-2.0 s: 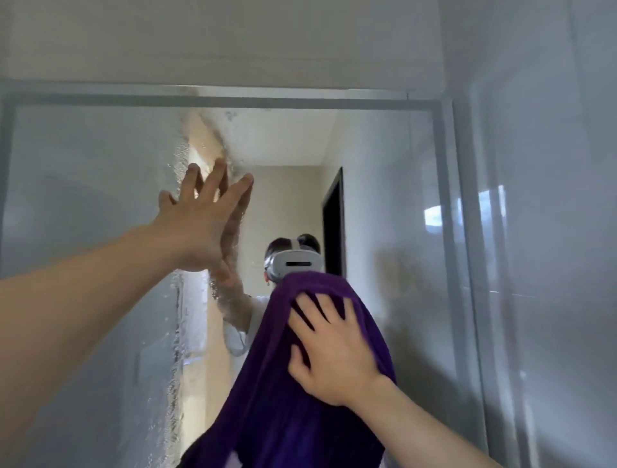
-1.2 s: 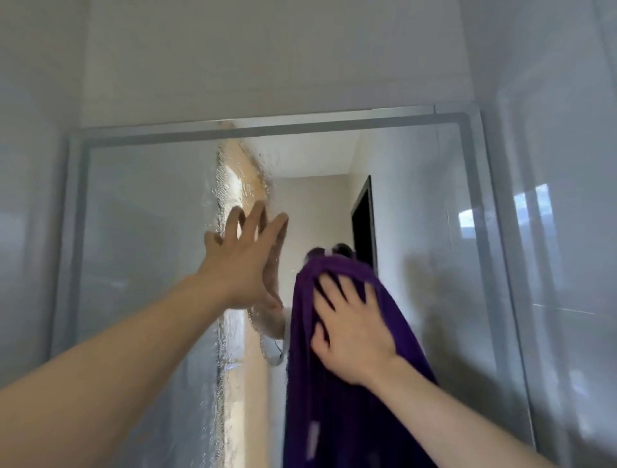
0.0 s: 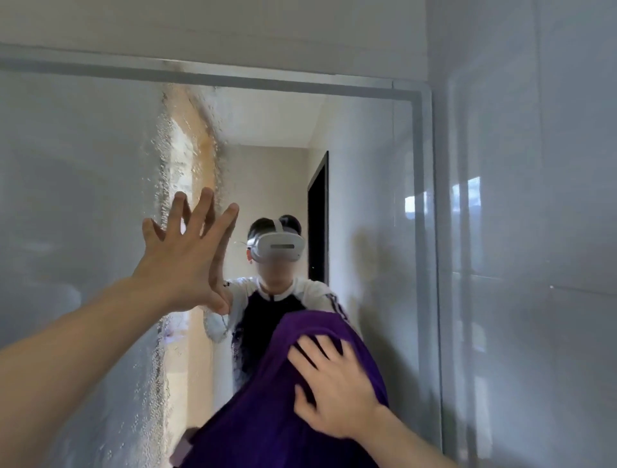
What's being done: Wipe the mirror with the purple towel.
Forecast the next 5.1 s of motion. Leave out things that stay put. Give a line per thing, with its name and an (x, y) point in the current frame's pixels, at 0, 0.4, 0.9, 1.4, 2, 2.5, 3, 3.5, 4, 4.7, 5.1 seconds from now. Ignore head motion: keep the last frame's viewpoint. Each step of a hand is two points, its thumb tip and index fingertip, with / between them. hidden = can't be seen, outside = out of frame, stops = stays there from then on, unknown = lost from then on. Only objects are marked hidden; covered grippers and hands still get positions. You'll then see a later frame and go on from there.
purple towel: (294, 400) (403, 364) (266, 415) (368, 406) (288, 451) outside (294, 444) outside (356, 462) (285, 435) (281, 338)
left hand: (239, 313)/(234, 195) (237, 320)/(233, 197) (233, 312)/(230, 198) (231, 313)/(231, 202) (232, 315)/(234, 201) (184, 444)/(197, 304) (196, 428)/(198, 299) (191, 433)/(198, 303) (199, 421)/(194, 298) (196, 415)/(194, 299) (201, 402)/(197, 297)
right hand: (298, 399)/(291, 356) (382, 302)/(394, 281) (255, 391)/(250, 350) (346, 360)/(359, 333) (277, 403)/(278, 366) (383, 410)/(392, 387) (262, 386)/(273, 353) (352, 452)/(351, 429) (332, 387)/(351, 363) (254, 399)/(271, 345) (237, 268)/(246, 224)

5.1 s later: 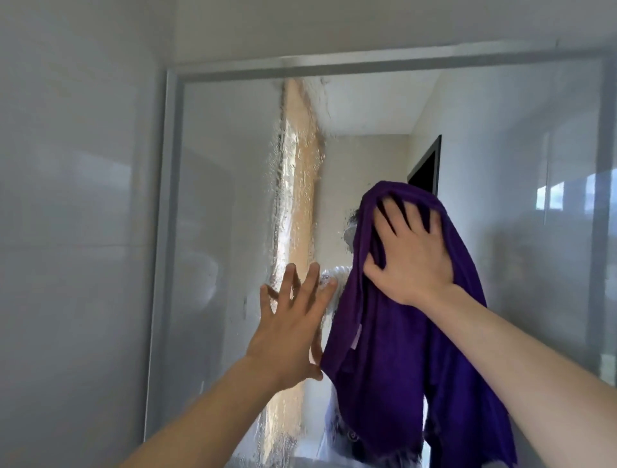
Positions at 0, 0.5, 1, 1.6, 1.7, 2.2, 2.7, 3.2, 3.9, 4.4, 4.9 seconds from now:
purple towel: (410, 328) (372, 344) (420, 248) (372, 289) (389, 289) (421, 187) (383, 255) (414, 189) (360, 284) (383, 199) (308, 250)
left hand: (330, 372)/(331, 276) (310, 267)/(314, 172) (310, 264)/(314, 172) (307, 264)/(313, 172) (307, 263)/(313, 170) (306, 263)/(314, 172) (291, 238)/(290, 145) (276, 216)/(266, 122) (275, 218)/(266, 126) (274, 218)/(268, 129) (205, 223)/(205, 128)
right hand: (367, 253)/(376, 211) (342, 346)/(321, 310) (380, 166)/(379, 128) (336, 268)/(334, 228) (361, 280)/(344, 246) (383, 101)/(380, 66) (360, 214)/(345, 185) (388, 103)/(376, 71) (338, 269)/(307, 256) (349, 99)/(340, 64) (277, 186)/(257, 157)

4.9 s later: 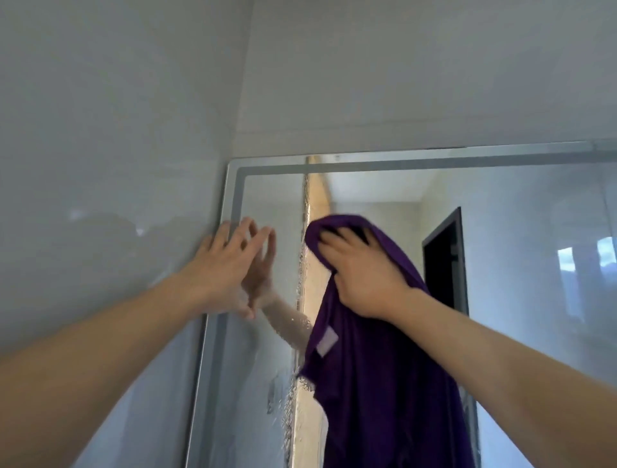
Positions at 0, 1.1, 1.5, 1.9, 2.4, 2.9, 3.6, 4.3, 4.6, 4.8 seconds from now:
purple towel: (381, 352) (317, 362) (423, 365) (385, 288) (321, 363) (380, 326) (325, 282) (295, 282) (288, 317) (304, 355)
left hand: (260, 317)/(268, 218) (255, 319)/(255, 222) (256, 319)/(253, 224) (254, 320)/(255, 223) (254, 318)/(255, 223) (255, 316)/(253, 223) (253, 318)/(253, 225) (239, 388)/(243, 295) (240, 391)/(247, 303) (247, 374)/(238, 292)
right hand: (342, 277)/(318, 246) (288, 299)/(264, 270) (383, 322)/(348, 294) (341, 202)/(324, 173) (285, 312)/(256, 275) (351, 260)/(327, 228) (302, 201)/(279, 166) (260, 204)/(241, 184) (246, 245)/(223, 232) (255, 291)/(227, 279)

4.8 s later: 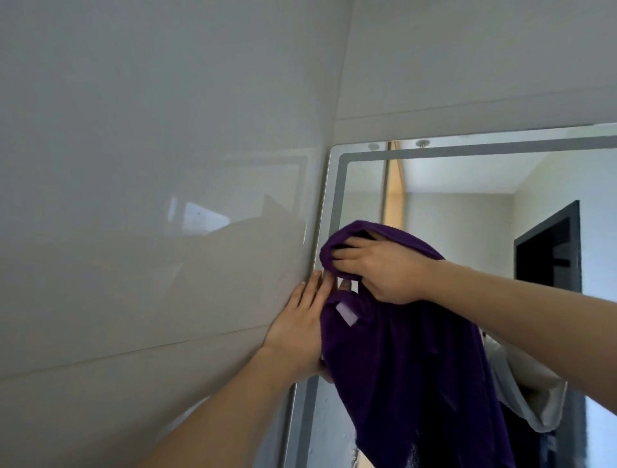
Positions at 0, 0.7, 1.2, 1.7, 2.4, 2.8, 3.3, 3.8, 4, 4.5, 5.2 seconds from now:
purple towel: (410, 347) (415, 262) (436, 267) (500, 375) (375, 374) (325, 415) (420, 427) outside outside outside outside
left hand: (348, 357)/(343, 276) (344, 366)/(346, 274) (341, 371)/(343, 275) (338, 334)/(346, 273) (366, 230)/(367, 183) (367, 231)/(367, 185) (367, 230)/(366, 184) (364, 313)/(368, 246) (354, 317)/(367, 251) stops
right hand: (357, 277)/(329, 263) (372, 178)/(354, 157) (414, 186)/(399, 161) (440, 270)/(431, 235) (330, 308)/(339, 265) (292, 385)/(305, 333) (353, 350)/(335, 308) (311, 451)/(308, 392) outside/(311, 431) (475, 416)/(476, 359) outside/(303, 423)

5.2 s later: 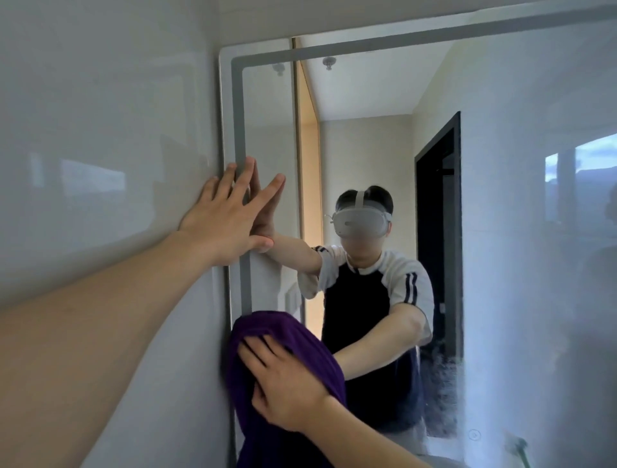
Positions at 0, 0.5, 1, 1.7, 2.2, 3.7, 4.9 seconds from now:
purple towel: (284, 396) (449, 397) (481, 394) outside (615, 439) outside outside
left hand: (277, 239)/(280, 169) (277, 237)/(279, 167) (446, 231)/(454, 150) (496, 260)/(535, 195) (507, 259)/(538, 193) (316, 298)/(319, 219) (316, 365)/(334, 293)
right hand: (257, 392)/(244, 346) (421, 362)/(419, 317) (422, 344)/(424, 304) outside (547, 406)/(541, 361) outside/(263, 410) (397, 456)/(389, 408)

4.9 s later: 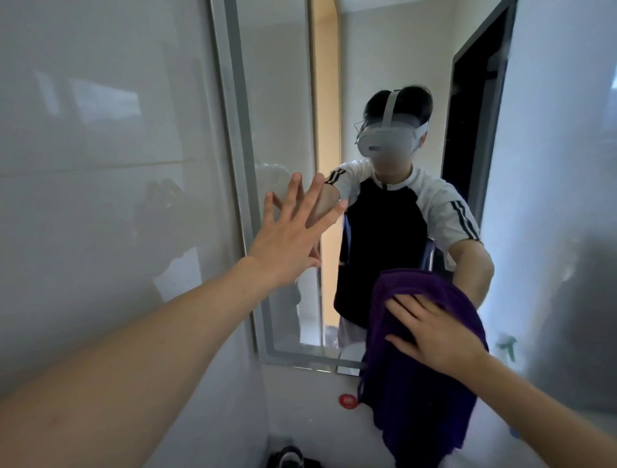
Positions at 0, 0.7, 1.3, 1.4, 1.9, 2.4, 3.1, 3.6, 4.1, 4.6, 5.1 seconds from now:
purple towel: (421, 367) (400, 383) (611, 429) outside (501, 393) outside outside (606, 300) (466, 191) (434, 173) (373, 157)
left hand: (321, 263)/(339, 196) (352, 264)/(378, 202) (470, 285)/(539, 224) (466, 286)/(534, 226) (462, 286)/(536, 223) (460, 287)/(534, 224) (458, 289)/(531, 226) (466, 249)/(494, 163) (392, 171)/(384, 88) (431, 212)/(436, 160) (350, 126)/(316, 47)
right hand: (389, 334)/(387, 300) (371, 362)/(355, 324) (575, 377)/(563, 361) (577, 380)/(576, 360) (465, 361)/(467, 323) (613, 385)/(608, 359) (616, 344)/outside (565, 224)/(598, 167) (395, 124)/(419, 50) (435, 74)/(423, 24) (414, 96)/(396, 36)

